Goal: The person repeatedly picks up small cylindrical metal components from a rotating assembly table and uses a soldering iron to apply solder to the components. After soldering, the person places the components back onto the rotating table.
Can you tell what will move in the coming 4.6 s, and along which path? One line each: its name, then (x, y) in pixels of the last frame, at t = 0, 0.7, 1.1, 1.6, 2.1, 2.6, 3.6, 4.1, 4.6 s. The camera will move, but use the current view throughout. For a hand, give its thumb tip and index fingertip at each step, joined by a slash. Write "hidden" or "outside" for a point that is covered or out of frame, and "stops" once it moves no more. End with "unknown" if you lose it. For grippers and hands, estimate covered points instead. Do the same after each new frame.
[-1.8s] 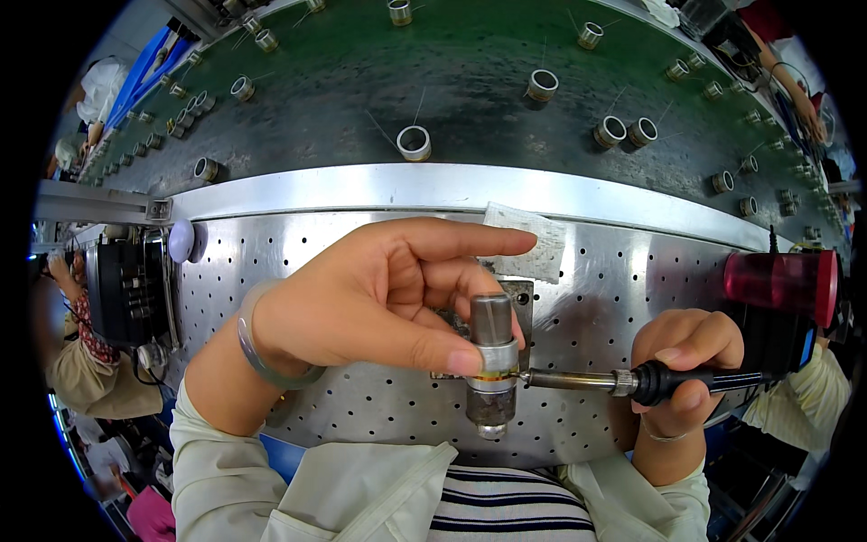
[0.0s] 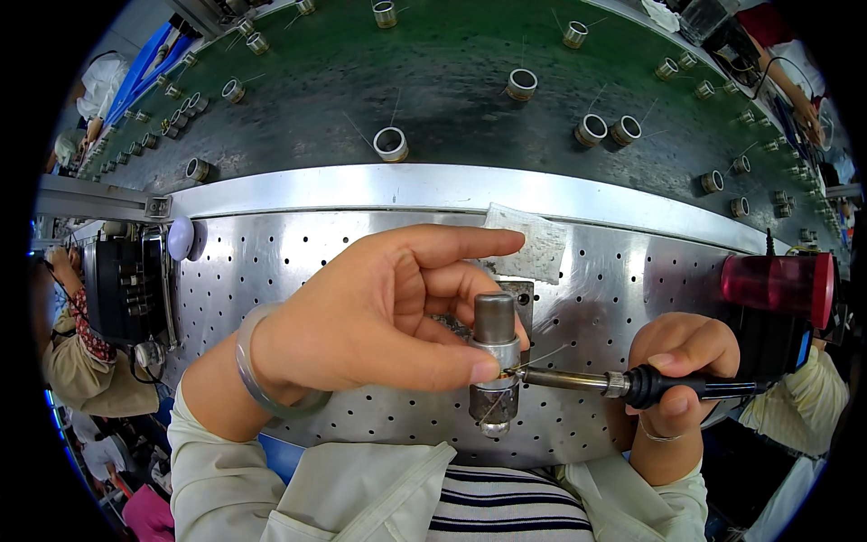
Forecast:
soldering iron with black handle: (642, 386) (677, 355) (666, 348) (686, 351) (678, 358) (666, 365) (661, 372) stops
small metal cylinder with wire leads: (497, 366) (502, 257) (268, 80) stops
small metal cylinder with wire leads: (522, 84) (522, 84) (522, 84) (516, 81) (530, 340) (531, 345) (548, 352) (554, 350) (559, 349)
left hand: (489, 373)/(514, 246) (485, 272)/(512, 160) (296, 83)/(280, 42) (507, 113)/(488, 84) (481, 345)/(548, 271) (487, 358)/(529, 224) (529, 352)/(570, 321) (518, 381)/(529, 354) (518, 385)/(536, 359)
right hand: (653, 410)/(667, 357) (722, 346)/(697, 325) (701, 347)/(686, 327) (712, 350)/(700, 331) (721, 358)/(695, 338) (694, 366)/(687, 339) (687, 385)/(681, 345) (682, 396)/(685, 349) (685, 394)/(689, 347)

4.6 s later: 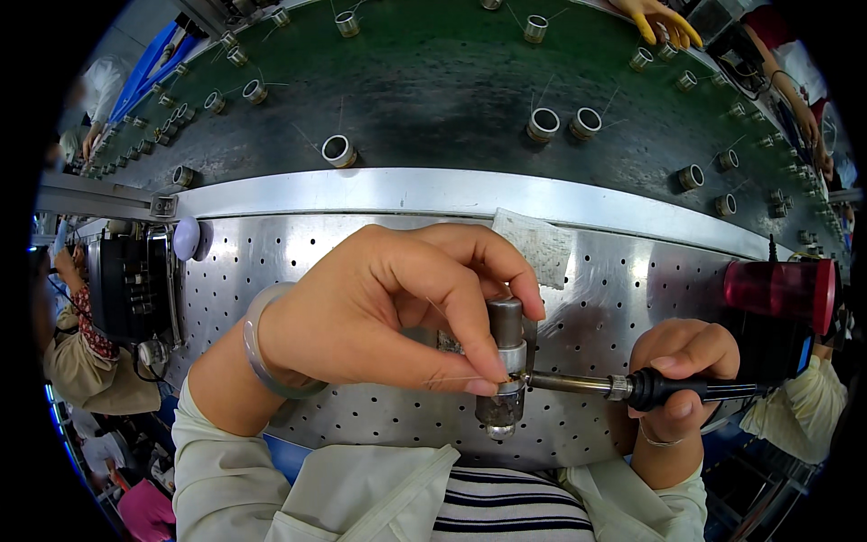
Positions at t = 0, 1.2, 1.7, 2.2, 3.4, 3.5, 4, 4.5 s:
soldering iron with black handle: (645, 389) (659, 394) (659, 392) (660, 392) (671, 380) (672, 375) (673, 378) (671, 390)
small metal cylinder with wire leads: (507, 364) (518, 365) (523, 365) (528, 364) (532, 364) (532, 363) (538, 362) (545, 363)
left hand: (476, 396)/(491, 371) (503, 381)/(555, 270) (507, 381)/(555, 264) (516, 378)/(560, 261) (513, 373)/(550, 257) (514, 372)/(551, 257) (522, 369)/(557, 255) (531, 373)/(563, 255)
right hand: (662, 413)/(671, 362) (669, 416)/(683, 368) (664, 421)/(682, 368) (667, 416)/(682, 370) (699, 407)/(693, 352) (701, 396)/(693, 346) (696, 395)/(694, 352) (683, 417)/(693, 364)

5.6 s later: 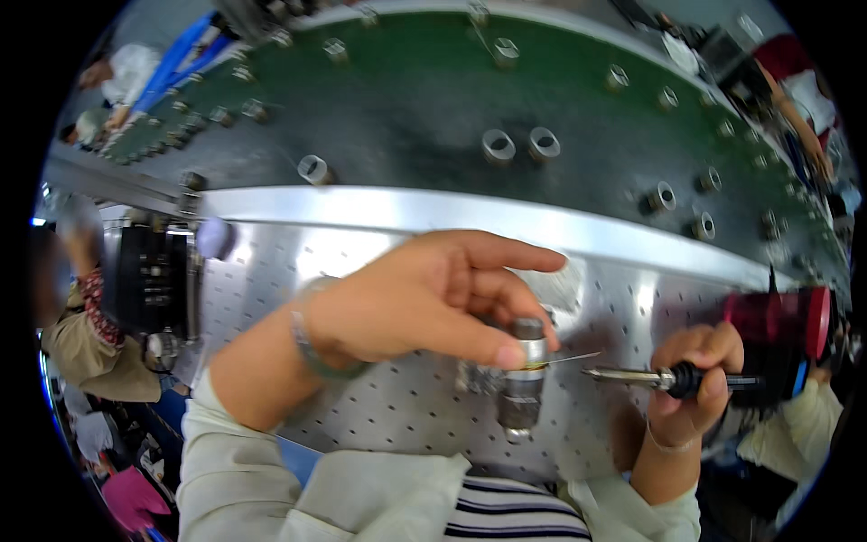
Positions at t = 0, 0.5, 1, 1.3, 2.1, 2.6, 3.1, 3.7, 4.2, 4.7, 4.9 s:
soldering iron with black handle: (681, 379) (680, 366) (688, 376) (697, 379) (670, 389) (664, 399) (663, 400) (663, 400) (663, 406) (683, 392) (678, 397)
small metal cylinder with wire leads: (528, 355) (297, 99) stops
small metal cylinder with wire leads: (497, 146) (497, 146) (492, 154) (544, 214) (539, 375) (550, 375) (558, 376) (563, 375) stops
left hand: (508, 354)/(551, 259) (316, 100)/(307, 77) (490, 175)/(499, 131) (521, 229)/(521, 181) (523, 391)/(551, 266) (530, 376)/(557, 317) (533, 402)/(545, 375) (533, 395)/(566, 358) (553, 390)/(587, 283) (539, 385)/(578, 273) (540, 382)/(576, 283)
right hand: (720, 378)/(698, 361) (714, 363)/(693, 351) (720, 371)/(704, 358) (728, 378)/(709, 364) (695, 395)/(690, 368) (687, 407)/(683, 375) (677, 417)/(682, 376) (669, 420)/(682, 378) (663, 423)/(682, 385) (708, 401)/(703, 369) (703, 409)/(698, 372)

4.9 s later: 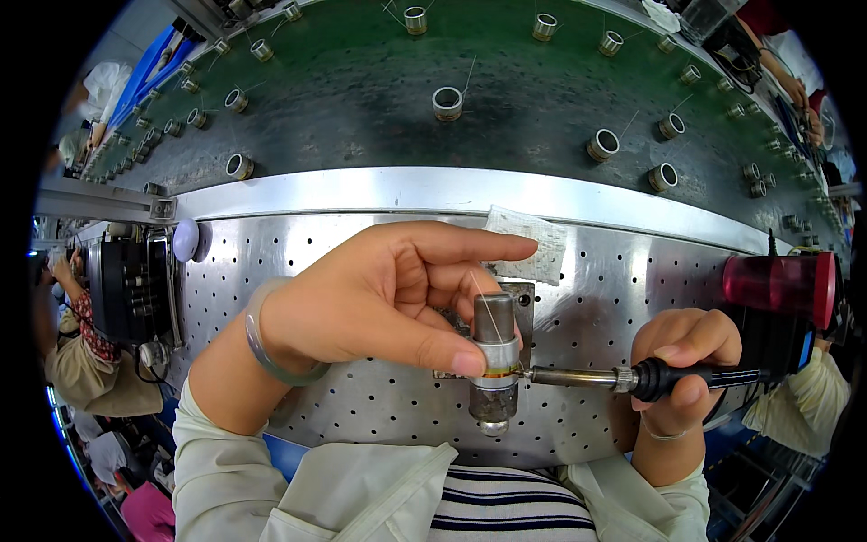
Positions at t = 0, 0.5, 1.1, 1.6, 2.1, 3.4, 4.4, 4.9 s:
soldering iron with black handle: (650, 379) (650, 377) (645, 392) (652, 387) (660, 388) (710, 364) (681, 372) (671, 375)
small metal cylinder with wire leads: (497, 362) (501, 360) (507, 361) (509, 361) (518, 357) (276, 79) stops
small metal cylinder with wire leads: (603, 145) (603, 145) (603, 145) (603, 145) (603, 145) (603, 145) (552, 360) (559, 352)
left hand: (469, 366)/(518, 250) (472, 363)/(516, 246) (492, 374)/(524, 247) (499, 374)/(525, 246) (514, 368)/(536, 247) (447, 156)/(447, 93) (524, 361)/(567, 302) (520, 379)/(542, 343)
right hand: (682, 396)/(675, 349) (678, 391)/(674, 348) (650, 414)/(668, 366) (660, 411)/(674, 361) (670, 404)/(683, 362) (745, 361)/(723, 338) (707, 368)/(700, 344) (696, 384)/(692, 345)

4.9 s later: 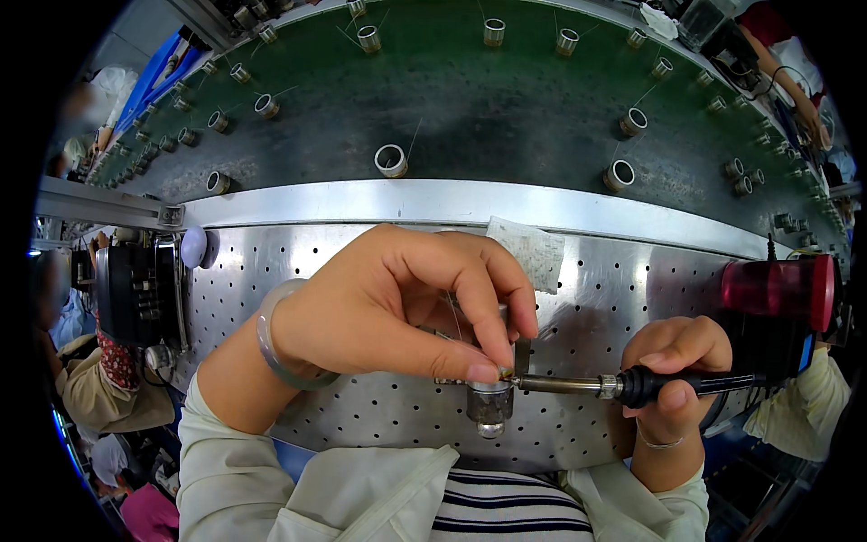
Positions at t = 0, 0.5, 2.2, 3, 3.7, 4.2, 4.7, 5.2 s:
soldering iron with black handle: (637, 386) (637, 388) (651, 376) (649, 389) (651, 383) (684, 348) (677, 342) (701, 334)
small metal cylinder with wire leads: (496, 366) (499, 362) (511, 362) (516, 361) (521, 358) (517, 250) (389, 146) (315, 95)
small metal cylinder with wire leads: (633, 121) (633, 121) (633, 121) (633, 121) (633, 121) (633, 121) (633, 121) (618, 95)
left hand: (481, 386)/(498, 355) (471, 394)/(482, 368) (492, 364)/(540, 254) (494, 368)/(540, 253) (515, 369)/(546, 254) (508, 265)/(530, 164) (393, 89)/(381, 32) (596, 115)/(575, 88)
right hand: (661, 396)/(661, 357) (652, 412)/(664, 361) (679, 389)/(674, 349) (658, 411)/(670, 367) (663, 403)/(675, 362) (721, 341)/(703, 328) (701, 337)/(693, 329) (726, 325)/(715, 322)

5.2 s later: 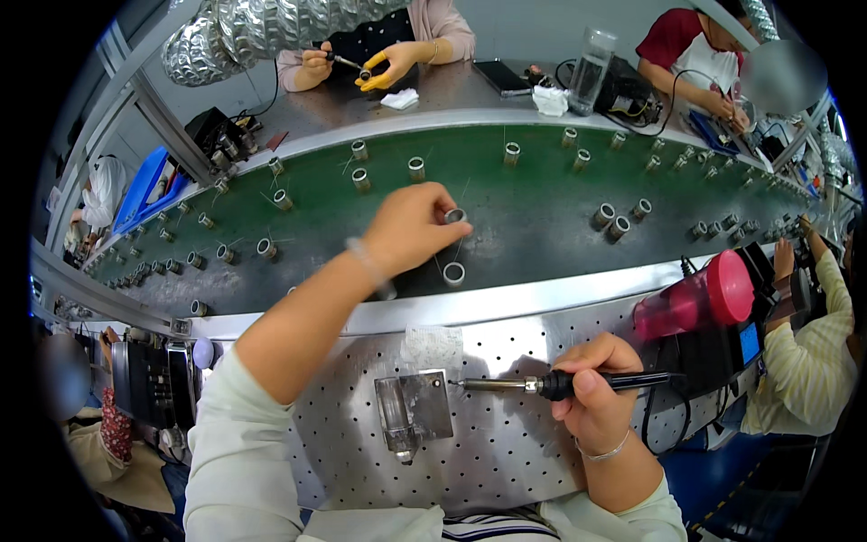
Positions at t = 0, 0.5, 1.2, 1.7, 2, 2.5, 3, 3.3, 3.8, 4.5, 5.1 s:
soldering iron with black handle: (555, 385) (545, 387) (525, 411) (517, 415) (517, 416) (520, 415) (523, 417) (524, 420) (539, 406) (537, 407) (531, 412)
small metal cylinder with wire leads: (455, 218) (400, 386) (408, 413) (412, 410) (411, 411) (413, 409) (416, 410) (414, 410) (414, 408) (426, 411) (427, 410)
left hand: (465, 231)/(448, 213) (390, 390)/(419, 364) (399, 412)/(427, 350) (405, 426)/(406, 409) (408, 429)/(398, 414) (407, 430)/(400, 413) (407, 411)/(434, 347) (407, 419)/(433, 346) (397, 419)/(432, 340) (412, 419)/(435, 348) (414, 418)/(439, 347)
right hand: (577, 372)/(575, 371) (571, 375)/(565, 372) (540, 406)/(544, 390) (531, 420)/(535, 393) (531, 422)/(535, 396) (531, 426)/(536, 395) (530, 432)/(534, 398) (530, 434)/(535, 401) (558, 406)/(557, 383) (554, 410)/(553, 386) (539, 425)/(545, 391)

